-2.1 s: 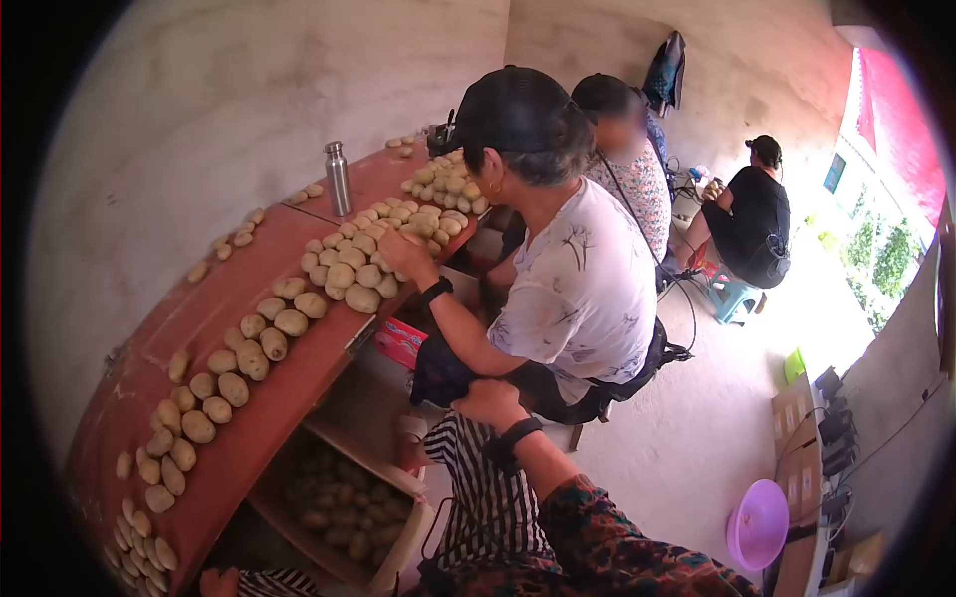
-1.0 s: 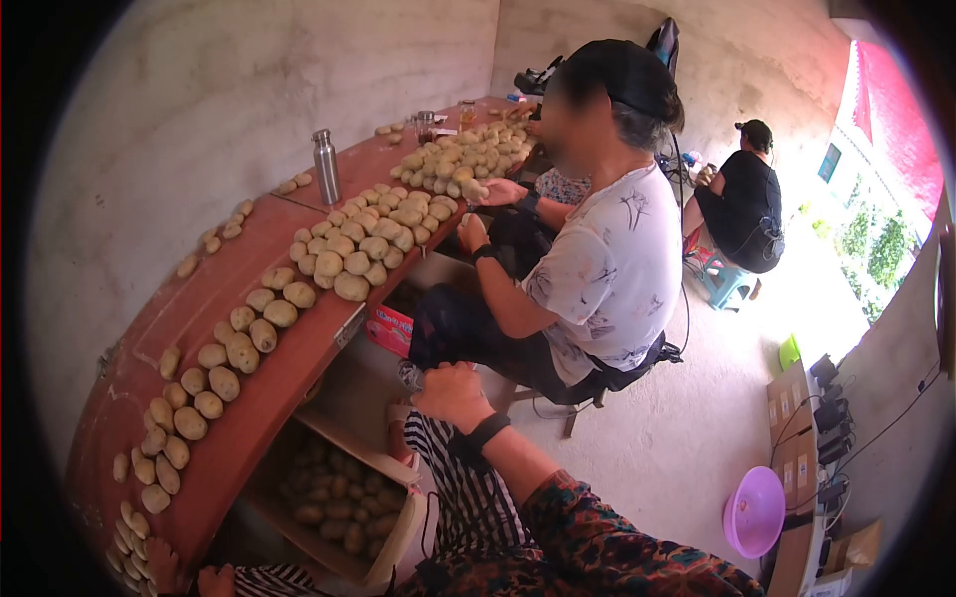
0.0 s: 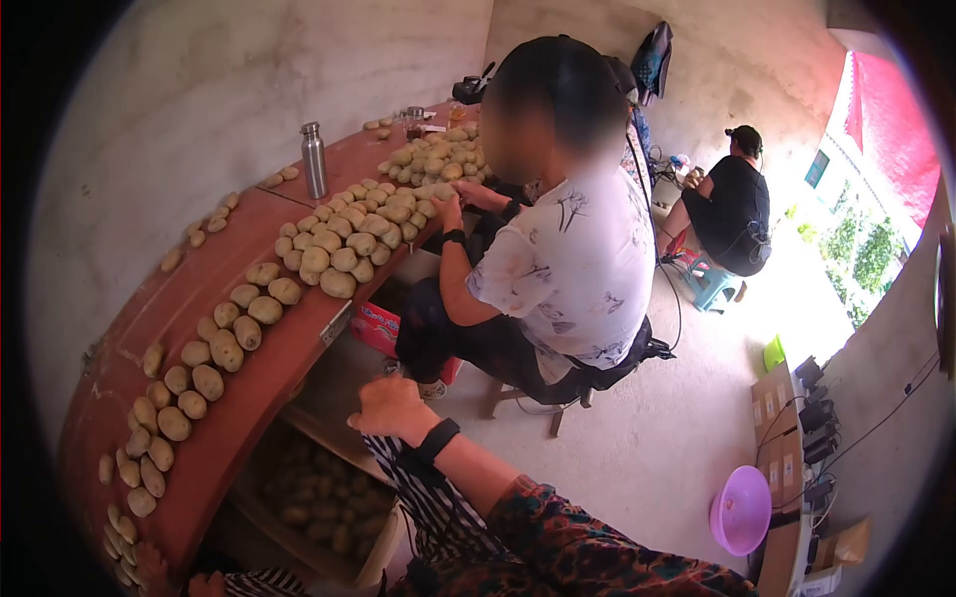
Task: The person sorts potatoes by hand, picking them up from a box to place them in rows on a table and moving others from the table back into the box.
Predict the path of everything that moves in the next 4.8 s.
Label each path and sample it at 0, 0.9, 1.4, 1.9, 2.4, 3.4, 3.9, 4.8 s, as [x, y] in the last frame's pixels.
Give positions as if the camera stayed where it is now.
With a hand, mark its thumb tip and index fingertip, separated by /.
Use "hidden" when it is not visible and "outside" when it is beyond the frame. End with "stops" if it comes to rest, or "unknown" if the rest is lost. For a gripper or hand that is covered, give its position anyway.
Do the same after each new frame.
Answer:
pale oblong potato: [285, 291] [285, 291] [285, 291] [285, 291] [285, 291] [285, 291] [285, 291] [304, 308]
left hand: [225, 579]/[214, 582] [223, 554]/[212, 552] [245, 483]/[245, 467] [135, 399]/[149, 396] [179, 348]/[192, 336] [223, 432]/[228, 423] [231, 423]/[236, 416] [218, 428]/[221, 420]
right hand: [359, 419]/[374, 402] [324, 439]/[342, 417] [336, 426]/[349, 406] [343, 413]/[357, 394] outside [239, 372]/[240, 374] [254, 295]/[264, 284] [268, 307]/[290, 298]

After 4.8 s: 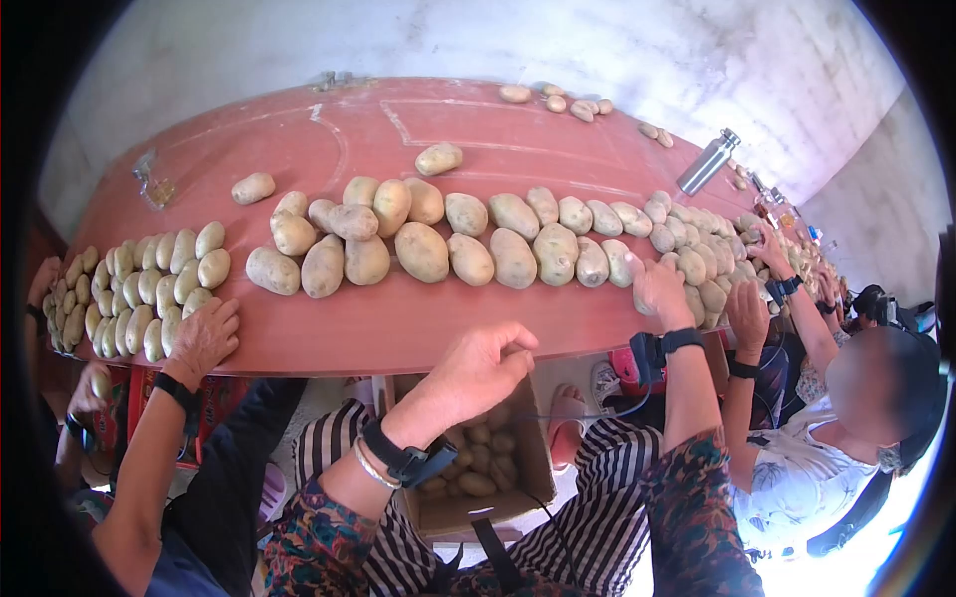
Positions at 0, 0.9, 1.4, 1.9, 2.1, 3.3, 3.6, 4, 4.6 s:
pale oblong potato: [644, 294] [564, 341] [523, 396] hidden hidden hidden hidden hidden hidden
greenish oval potato: [618, 263] [618, 263] [618, 263] [618, 263] [618, 263] [618, 263] [633, 259] [635, 261] [545, 334]
left hand: [527, 358]/[532, 349] [572, 351]/[555, 325] [530, 381]/[510, 380] [512, 361]/[504, 362] [513, 334]/[514, 342] [526, 347]/[523, 349] [521, 347]/[521, 348] [521, 349]/[521, 351] [537, 361]/[513, 298]
right hand: [626, 263]/[638, 270] [593, 300]/[573, 307] [598, 281]/[587, 285] [636, 263]/[631, 261] [651, 260]/[655, 254] [630, 260]/[642, 241] [642, 261]/[649, 242] [636, 264]/[648, 242] [558, 347]/[543, 309]

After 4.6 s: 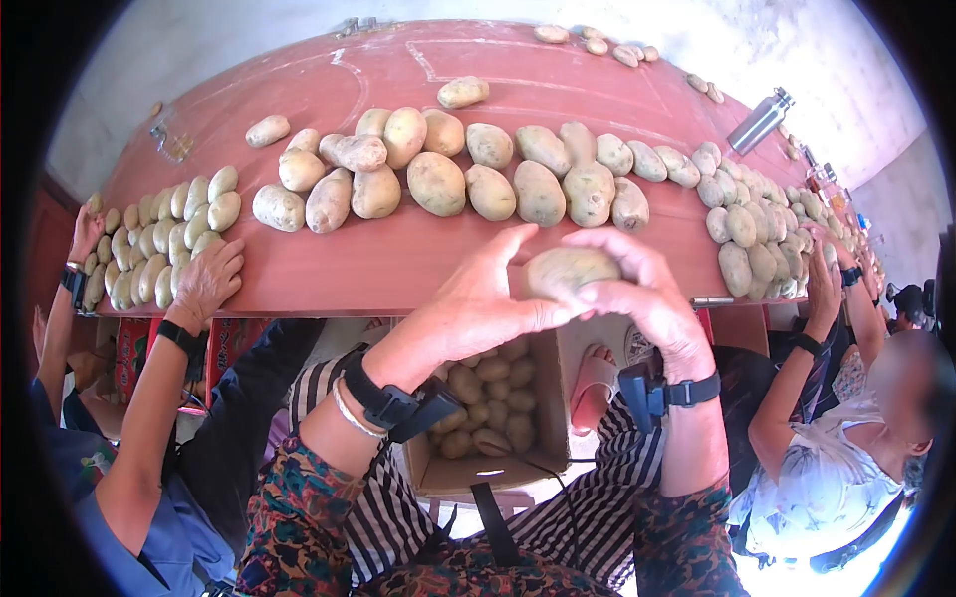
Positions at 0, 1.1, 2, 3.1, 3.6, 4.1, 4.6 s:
dark-tipped potato: [629, 203] [628, 206] [588, 264] hidden hidden hidden hidden
large lumpy greenish potato: [589, 193] [589, 193] [589, 193] [589, 193] [589, 190] [547, 288] [464, 423]
left hand: [559, 305]/[536, 232] [497, 368]/[495, 351] [576, 276]/[523, 205] [490, 403]/[488, 400] [543, 304]/[544, 310] [571, 267]/[578, 267] [485, 428]/[464, 406]
right hand: [584, 288]/[570, 243] [630, 209]/[653, 195] [629, 222]/[594, 234] [662, 215]/[655, 222] [583, 184]/[625, 171] [579, 247]/[564, 228] [620, 266]/[607, 254]

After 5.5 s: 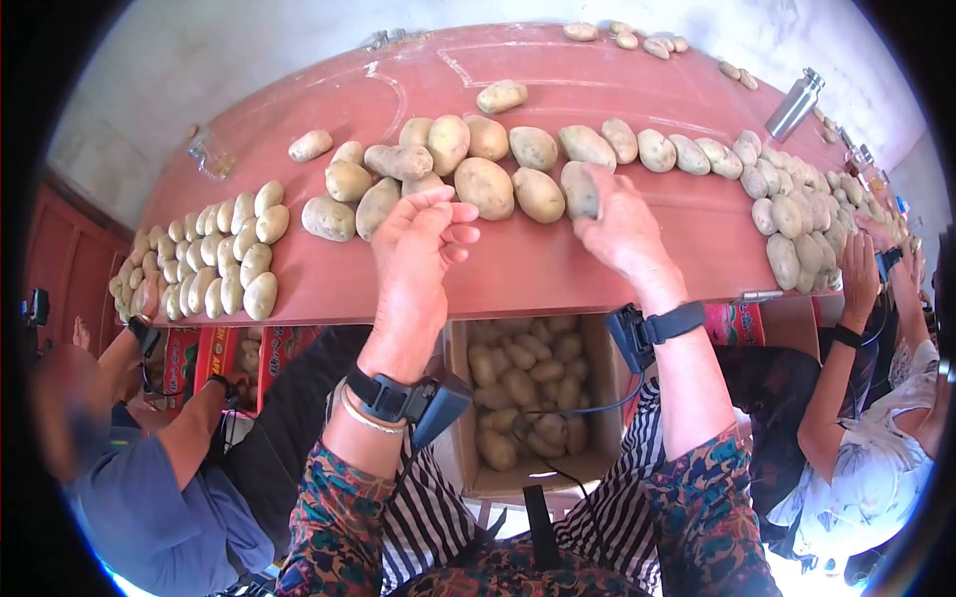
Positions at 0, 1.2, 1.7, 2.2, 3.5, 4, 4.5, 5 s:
dusty oval potato: [581, 191] [525, 437] [535, 451] stops
yellow oval potato: [538, 194] [538, 194] [538, 194] [538, 194] [603, 331] [592, 421] stops
large round tan potato: [484, 188] [484, 188] [484, 188] [485, 175] [551, 257] [551, 252] [625, 332] [520, 393]
left hand: [442, 204]/[448, 191] [543, 407]/[530, 397] [479, 189]/[489, 184] [552, 205]/[509, 154] [550, 284]/[565, 233] [570, 291]/[565, 232] [626, 372]/[659, 280] [572, 238]/[568, 209]
right hand: [583, 215]/[591, 171] [714, 249]/[695, 241] [702, 238]/[692, 234] [672, 225]/[661, 221] [606, 346]/[606, 304] [631, 349]/[634, 325] [632, 318]/[611, 300] [557, 386]/[558, 345]

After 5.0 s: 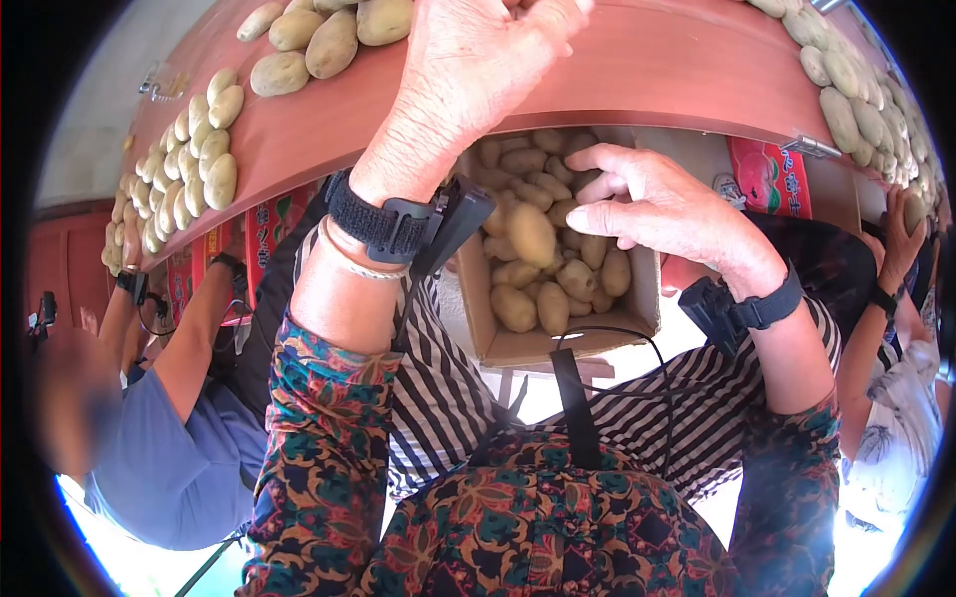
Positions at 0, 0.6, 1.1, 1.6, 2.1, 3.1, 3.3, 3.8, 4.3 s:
long knobbly potato: outside outside outside outside [565, 199] hidden hidden hidden hidden
plump yellow potato: outside outside outside outside outside outside outside [632, 134] [576, 192]
left hand: [579, 2]/outside outside outside outside [597, 166]/[592, 167] outside outside [659, 142]/[649, 93] [579, 213]/[570, 170]
right hand: [577, 216]/[576, 168] [597, 188]/[593, 157] [584, 183]/[584, 149] [601, 150]/[603, 127] [633, 69]/[628, 74] [638, 75]/[632, 63] [645, 50]/[637, 46] [675, 14]/[659, 59] [674, 28]/[661, 47]

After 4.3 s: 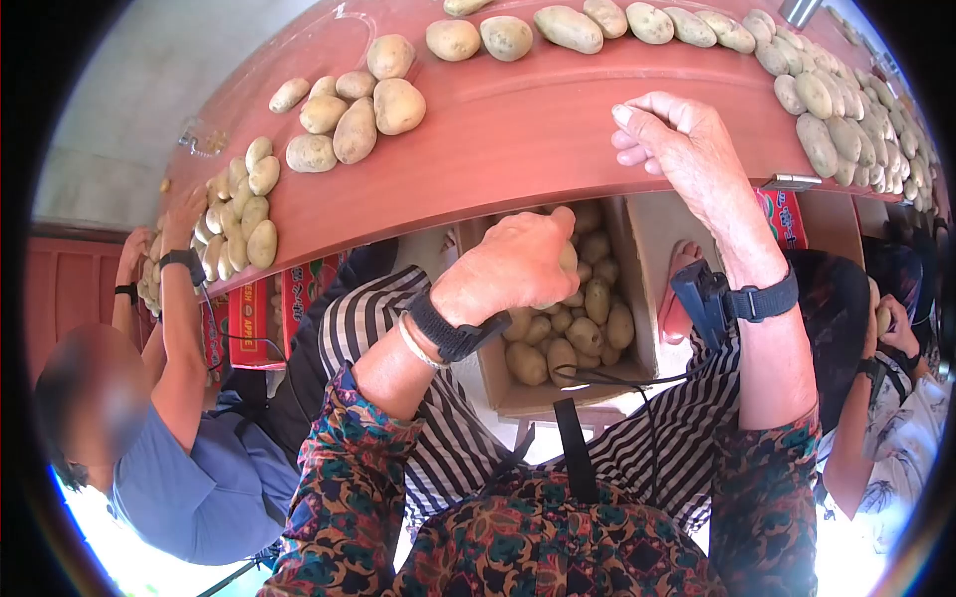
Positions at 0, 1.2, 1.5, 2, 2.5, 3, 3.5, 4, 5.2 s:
broad tan potato: [397, 106] [401, 101] [471, 116] [587, 189] [605, 358] stops
oblong brownish potato: [356, 130] [356, 130] [356, 130] [356, 130] [356, 130] [364, 122] [432, 133] [577, 250] hidden
left hand: [563, 277]/[556, 239] [419, 112]/[385, 71] [479, 138]/[469, 92] [580, 188]/[574, 162] [608, 308]/[610, 293] [361, 105]/[339, 84] [441, 154]/[424, 112] [552, 272]/[598, 228] [340, 110]/[308, 117]
right hand: [620, 108]/[618, 123] [612, 121]/[607, 129] [613, 121]/[610, 128] [639, 81]/[623, 86] [650, 78]/[633, 82] [663, 74]/[652, 81] [638, 80]/[628, 90] [632, 86]/[621, 94] [643, 90]/[630, 96]

